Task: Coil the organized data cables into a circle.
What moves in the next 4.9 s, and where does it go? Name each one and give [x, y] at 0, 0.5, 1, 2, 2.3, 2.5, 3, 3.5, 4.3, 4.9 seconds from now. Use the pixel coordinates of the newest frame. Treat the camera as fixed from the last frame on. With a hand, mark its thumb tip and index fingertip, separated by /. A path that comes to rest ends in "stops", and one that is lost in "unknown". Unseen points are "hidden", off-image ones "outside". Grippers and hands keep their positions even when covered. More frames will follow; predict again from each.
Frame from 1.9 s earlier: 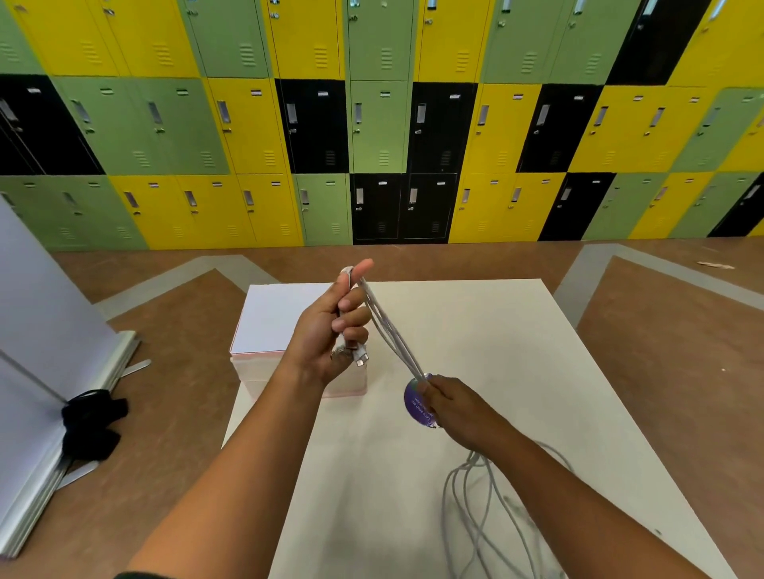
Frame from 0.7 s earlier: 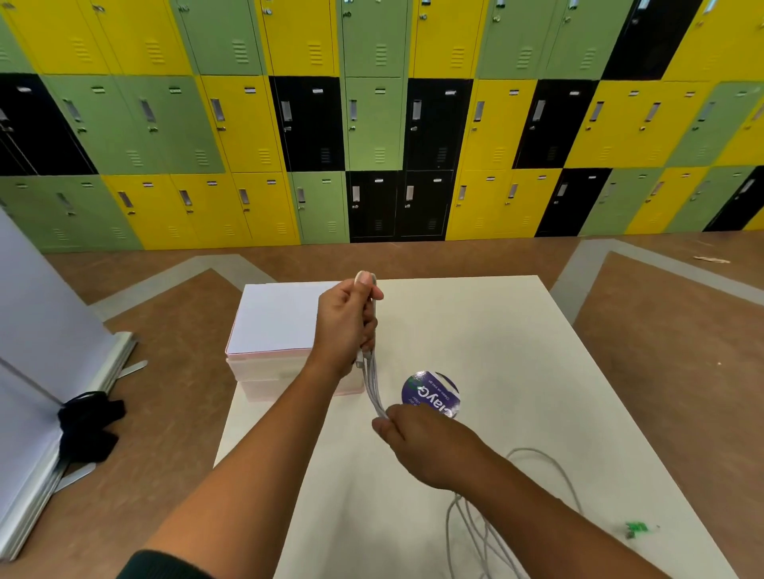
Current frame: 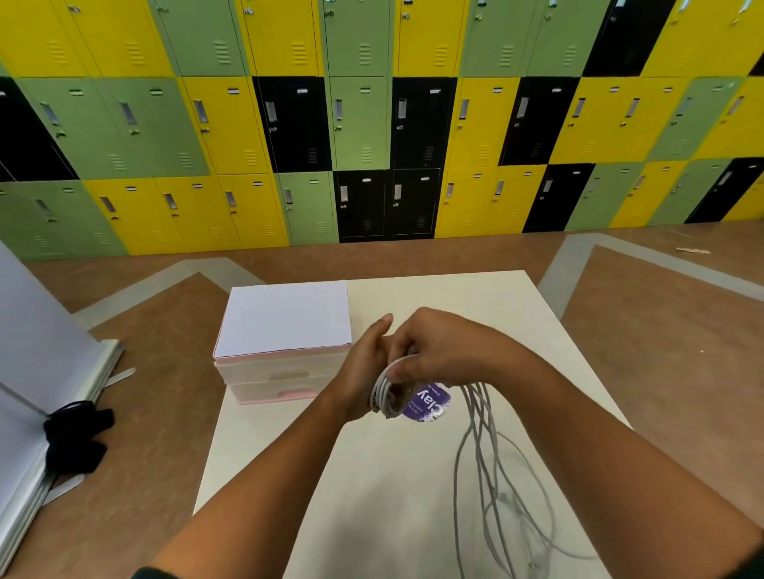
bundle of gray data cables: [384, 390] [394, 394] [390, 403] [419, 396] [421, 392] [418, 391] [405, 302] [370, 204] [337, 227] [340, 276]
left hand: [395, 324]/[433, 355] [378, 311]/[391, 333] [402, 334]/[415, 360] [413, 319]/[434, 389] [436, 339]/[420, 378] [434, 351]/[420, 378] [366, 258]/[362, 292] [312, 142]/[318, 186] [278, 189]/[291, 221] [286, 241]/[293, 271]
right hand: [387, 370]/[394, 376] [411, 418]/[414, 412] [392, 392]/[392, 393] [408, 351]/[411, 357] [415, 340]/[416, 340] [402, 338]/[419, 337] [418, 351]/[426, 367] [424, 336]/[444, 359] [453, 418]/[487, 439] [484, 448]/[503, 460]

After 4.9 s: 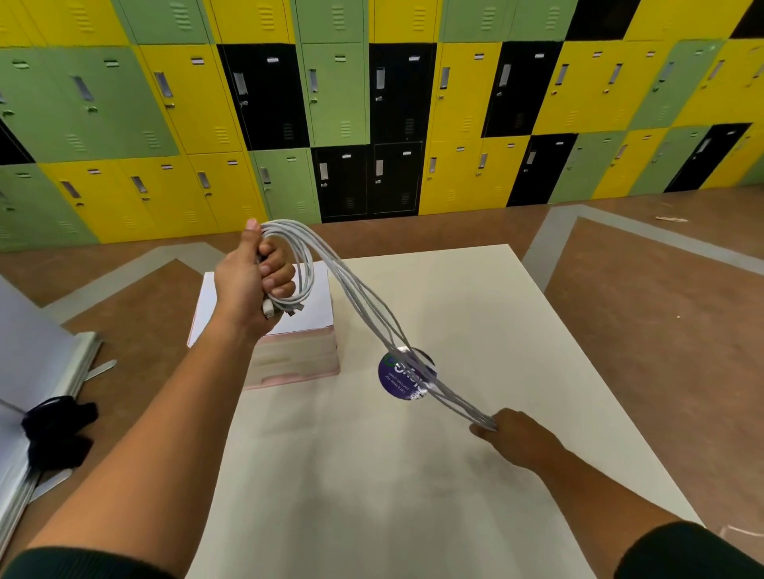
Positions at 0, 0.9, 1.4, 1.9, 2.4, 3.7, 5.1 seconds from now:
bundle of gray data cables: [316, 257] [357, 296] [362, 302] [377, 323] [374, 321] [377, 378] [384, 374]
left hand: [254, 220]/[264, 253] [316, 259]/[317, 290] [330, 258]/[332, 292] [336, 281]/[345, 317] [328, 271]/[337, 302] [353, 284]/[362, 318] [372, 298]/[419, 320]
right hand: [471, 423]/[490, 434] [450, 448]/[474, 380] [375, 289]/[365, 283] [390, 287]/[388, 314] [376, 338]/[372, 362] [392, 405]/[387, 402] [377, 350]/[379, 349]

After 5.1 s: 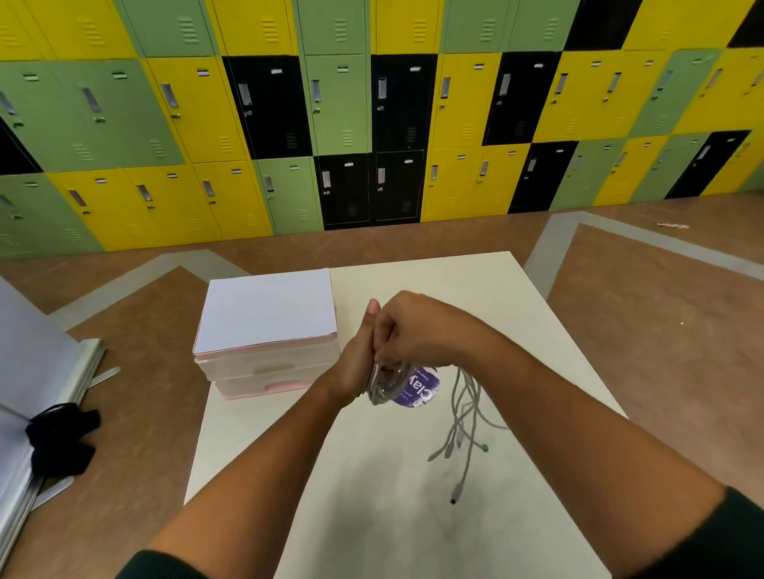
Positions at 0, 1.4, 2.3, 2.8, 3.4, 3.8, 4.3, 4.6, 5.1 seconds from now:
bundle of gray data cables: [387, 381] [405, 358] [409, 357] [401, 344] [377, 320] [368, 311] [370, 315] [372, 313] [365, 304]
left hand: [375, 305]/[421, 326] [380, 296]/[375, 337] [394, 305]/[391, 335] [374, 285]/[369, 321] [335, 274]/[336, 308] [320, 267]/[321, 302] [322, 272]/[326, 305] [321, 269]/[327, 305] [308, 260]/[320, 293]
right hand: [380, 356]/[382, 356] [399, 300]/[406, 334] [395, 319]/[398, 326] [405, 308]/[407, 330] [414, 354]/[423, 380] [420, 362]/[427, 380] [425, 360]/[429, 388] [421, 358]/[418, 398] [418, 364]/[415, 366]

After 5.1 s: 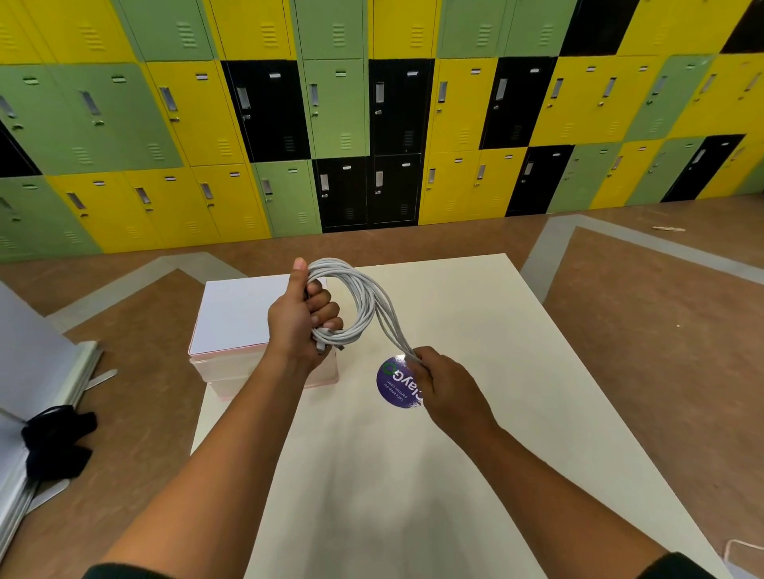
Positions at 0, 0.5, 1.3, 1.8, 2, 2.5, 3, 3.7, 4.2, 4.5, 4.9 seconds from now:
bundle of gray data cables: [358, 304] [361, 303] [375, 307] [398, 313] [416, 330] [427, 339] [424, 342] [413, 345] stops
left hand: [302, 261]/[313, 294] [304, 261]/[315, 294] [324, 266]/[330, 302] [350, 270]/[353, 307] [376, 289]/[374, 327] [403, 299]/[395, 337] [402, 301]/[393, 340] [393, 305]/[383, 343] [398, 309]/[384, 347] [405, 313]/[390, 351] [391, 307]/[381, 345]
right hand: [411, 365]/[409, 366] [413, 345]/[412, 363] [426, 330]/[417, 351] [437, 328]/[439, 362] [460, 307]/[455, 333] [448, 305]/[444, 318] [441, 312]/[440, 321] [426, 350]/[425, 331] [435, 328]/[403, 342] [431, 337]/[402, 347] [425, 327]/[406, 339]

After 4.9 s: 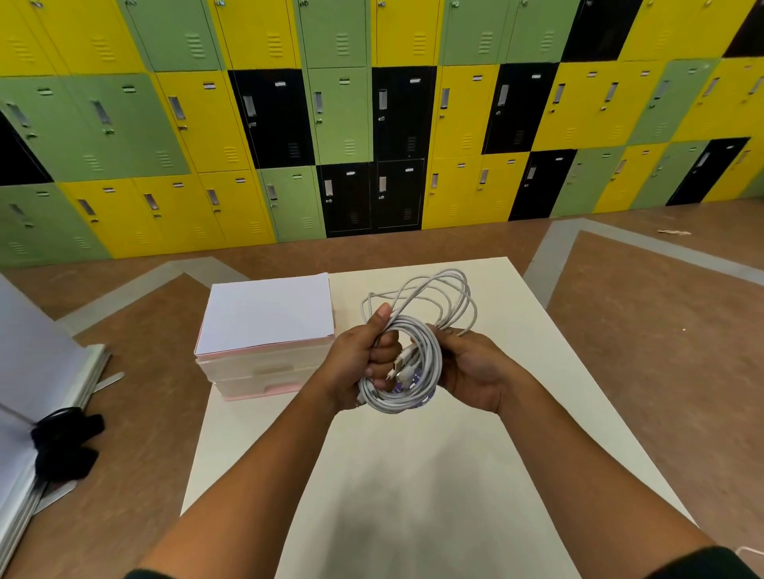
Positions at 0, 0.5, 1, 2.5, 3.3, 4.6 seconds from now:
bundle of gray data cables: [413, 350] [412, 343] [411, 340] [385, 329] [368, 306] [376, 315]
left hand: [391, 308]/[381, 345] [390, 295]/[380, 333] [404, 296]/[389, 335] [362, 278]/[364, 312] [331, 249]/[349, 275] [335, 270]/[344, 304]
right hand: [424, 327]/[406, 339] [422, 318]/[400, 355] [391, 368]/[379, 367] [372, 379]/[369, 390] [379, 441]/[386, 441] [392, 337]/[395, 356]

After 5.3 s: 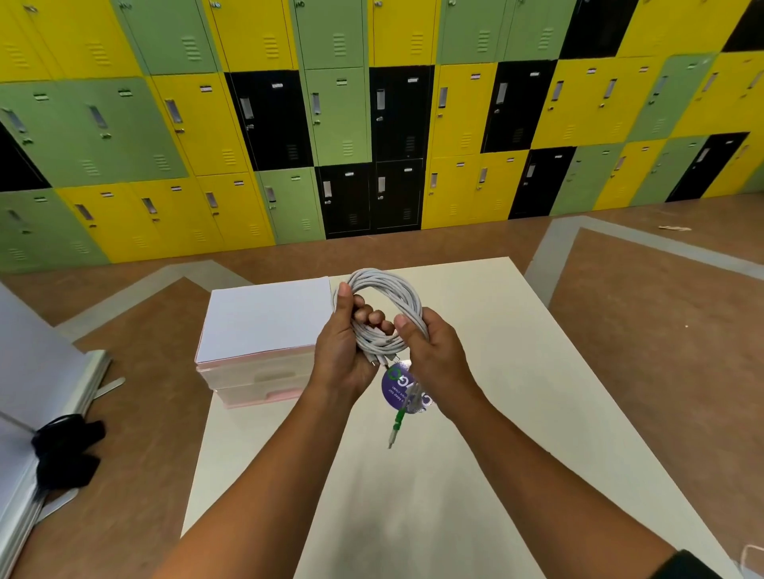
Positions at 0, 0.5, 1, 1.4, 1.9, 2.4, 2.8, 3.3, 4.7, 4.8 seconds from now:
bundle of gray data cables: [386, 315] [383, 324] [384, 324] [388, 327] [396, 384] [389, 363] [384, 356] [388, 357] [373, 361] [376, 357]
left hand: [348, 284]/[363, 303] [347, 291]/[362, 317] [338, 295]/[359, 321] [354, 300]/[374, 311] [395, 355]/[389, 371] [385, 324]/[375, 344] [379, 317]/[373, 334] [398, 345]/[393, 328] [379, 349]/[376, 339] [378, 342]/[374, 338]
right hand: [400, 315]/[397, 326] [369, 340]/[376, 344] [374, 344]/[377, 337] [383, 355]/[389, 346] [418, 407]/[414, 390] [407, 365]/[407, 363] [409, 348]/[410, 332] [418, 327]/[424, 351] [440, 347]/[435, 356] [447, 342]/[432, 347]

